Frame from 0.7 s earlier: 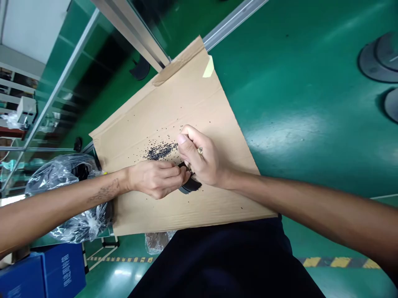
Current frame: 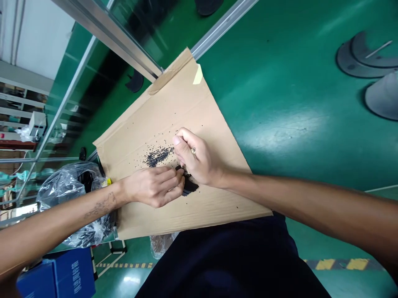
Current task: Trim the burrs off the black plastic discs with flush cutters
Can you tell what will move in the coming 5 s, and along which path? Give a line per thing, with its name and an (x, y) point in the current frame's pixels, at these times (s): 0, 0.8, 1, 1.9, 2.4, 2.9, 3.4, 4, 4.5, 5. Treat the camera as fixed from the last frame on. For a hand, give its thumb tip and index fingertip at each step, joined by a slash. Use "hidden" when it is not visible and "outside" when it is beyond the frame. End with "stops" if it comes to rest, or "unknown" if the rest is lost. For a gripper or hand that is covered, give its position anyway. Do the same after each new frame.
cream-handled flush cutters: (190, 156) (240, 97) (239, 96) (238, 84) stops
curved black plastic part with stem: (187, 182) (189, 181) (187, 181) (164, 150) (197, 91) (270, 47) (253, 40) stops
curved black plastic part with stem: hidden hidden hidden (81, 88) (127, 89) (124, 107) (117, 143) (120, 169) (132, 163) (133, 160)
left hand: (181, 182)/(181, 183) (184, 183)/(177, 188) (181, 183)/(178, 186) (164, 163)/(169, 157) (126, 93)/(127, 90) unknown
right hand: (169, 135)/(182, 150) (188, 110)/(200, 90) (188, 112)/(202, 89) (160, 160)/(175, 152) (202, 92)/(205, 92) (280, 32)/(279, 31) (172, 138)/(170, 134) (150, 154)/(160, 147) (155, 151)/(165, 140) (156, 149)/(165, 138)

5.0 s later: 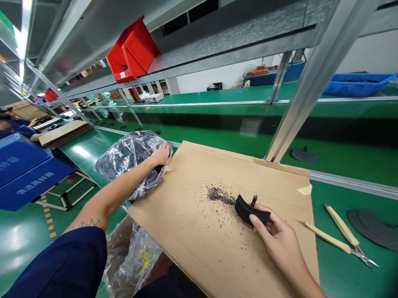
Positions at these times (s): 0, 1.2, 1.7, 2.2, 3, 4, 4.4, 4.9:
curved black plastic part with stem: (251, 212) (249, 215) (250, 216) (249, 215) (254, 226) (252, 221) (253, 223) (251, 220)
handful of black plastic discs: hidden (185, 167) (194, 168) (197, 170) stops
handful of black plastic discs: hidden hidden hidden hidden hidden (160, 160) (170, 161) (189, 164)
left hand: (168, 157)/(168, 147) (178, 169)/(184, 165) (183, 170)/(185, 164) (167, 158)/(170, 147) unknown
right hand: (249, 211)/(247, 204) (247, 213)/(244, 206) (248, 214)/(244, 207) (247, 213)/(244, 206) (250, 222)/(243, 212) (249, 220)/(243, 210) stops

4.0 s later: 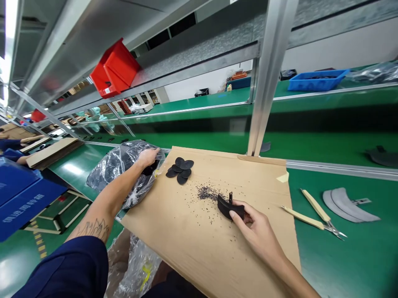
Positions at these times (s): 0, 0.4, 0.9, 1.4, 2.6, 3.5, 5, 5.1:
curved black plastic part with stem: (229, 208) (229, 208) (230, 207) (231, 207) (233, 218) (226, 213) (220, 216) (220, 218)
handful of black plastic discs: (151, 166) (160, 166) (178, 167) (175, 174) (170, 175) stops
black oval plastic disc: hidden hidden hidden (173, 169) (220, 209) (224, 211) (218, 217) (218, 218)
left hand: (158, 158)/(159, 153) (151, 166)/(165, 159) (171, 169)/(182, 158) (177, 171)/(180, 162) (228, 223)/(225, 199) (217, 208)/(220, 199) (221, 218)/(226, 204) (221, 218)/(227, 207)
right hand: (231, 209)/(228, 201) (231, 208)/(227, 200) (231, 208)/(228, 200) (232, 206)/(229, 200) (224, 213)/(227, 223) (221, 214)/(222, 218) (225, 222)/(219, 217) (225, 223)/(218, 217)

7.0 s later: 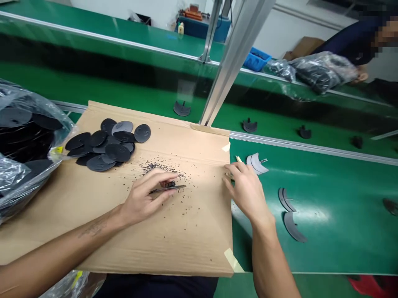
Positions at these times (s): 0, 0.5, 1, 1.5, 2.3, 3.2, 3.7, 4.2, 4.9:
cream-handled flush cutters: (237, 168) (218, 166) (186, 176) (184, 195) (189, 186) (187, 187) (193, 178) (183, 195) (188, 189)
curved black plastic part with stem: (167, 185) (176, 203) (173, 199) (176, 222) (166, 182) (167, 183) (163, 174) (164, 180) (168, 186)
black oval plastic disc: (168, 189) (177, 206) (175, 202) (177, 227) (165, 184) (166, 184) (162, 175) (163, 181) (167, 190)
left hand: (172, 189)/(177, 176) (182, 205)/(190, 197) (182, 206)/(189, 195) (179, 231)/(191, 221) (173, 184)/(176, 176) (172, 184)/(177, 177) (169, 174)/(171, 165) (174, 183)/(175, 177) (170, 188)/(168, 178)
right hand: (223, 173)/(218, 170) (236, 169)/(238, 167) (210, 172)/(211, 176) (185, 204)/(183, 179) (190, 188)/(187, 170) (190, 187)/(186, 176) (193, 180)/(194, 167) (183, 199)/(179, 178) (189, 191)/(184, 176)

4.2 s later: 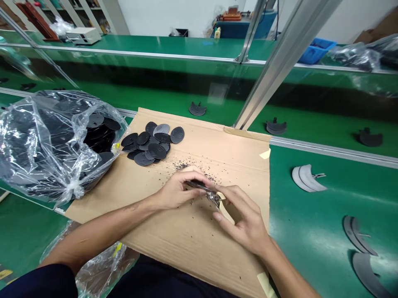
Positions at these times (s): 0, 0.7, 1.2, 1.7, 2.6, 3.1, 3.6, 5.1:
cream-handled flush cutters: (221, 204) (225, 199) (228, 195) (232, 189) (236, 185) (240, 183) (251, 175) (255, 177)
curved black plastic part with stem: (198, 185) (202, 192) (204, 191) (205, 191) (205, 189) (169, 88) hidden (144, 104)
curved black plastic part with stem: (198, 110) (198, 110) (198, 110) (198, 110) (198, 110) (198, 110) (198, 110) (227, 199)
black oval plastic disc: (197, 185) (201, 195) (203, 193) (205, 193) (205, 188) (169, 88) hidden (144, 103)
black oval plastic disc: (177, 135) (177, 135) (177, 135) (177, 135) (177, 135) (177, 135) (177, 135) (203, 165)
left hand: (208, 189)/(209, 183) (203, 194)/(202, 184) (206, 196)/(206, 183) (206, 191)/(214, 182) (208, 184)/(209, 180) (168, 95)/(174, 92) (171, 102)/(173, 100) (205, 161)/(208, 151)
right hand: (216, 207)/(214, 185) (222, 200)/(218, 184) (227, 197)/(222, 183) (232, 190)/(232, 176) (238, 187)/(239, 174) (241, 183)/(244, 169) (248, 176)/(254, 165) (231, 193)/(232, 174)

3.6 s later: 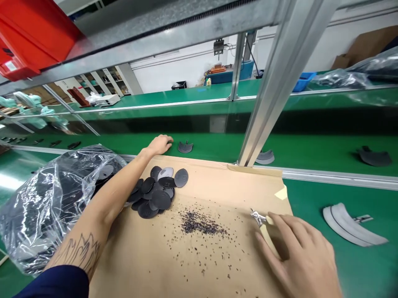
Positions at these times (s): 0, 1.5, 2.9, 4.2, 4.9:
curved black plastic part with stem: (185, 148) (226, 246) (216, 284) (218, 289) (208, 259)
black oval plastic disc: (181, 178) (206, 219) (211, 289) (216, 297) (207, 239)
left hand: (171, 145)/(174, 142) (205, 218)/(208, 203) outside/(231, 279) outside/(230, 288) (206, 249)/(209, 233)
right hand: (261, 230)/(266, 214) (243, 266)/(240, 230) (237, 291)/(223, 294) outside/(218, 295) (255, 238)/(265, 211)

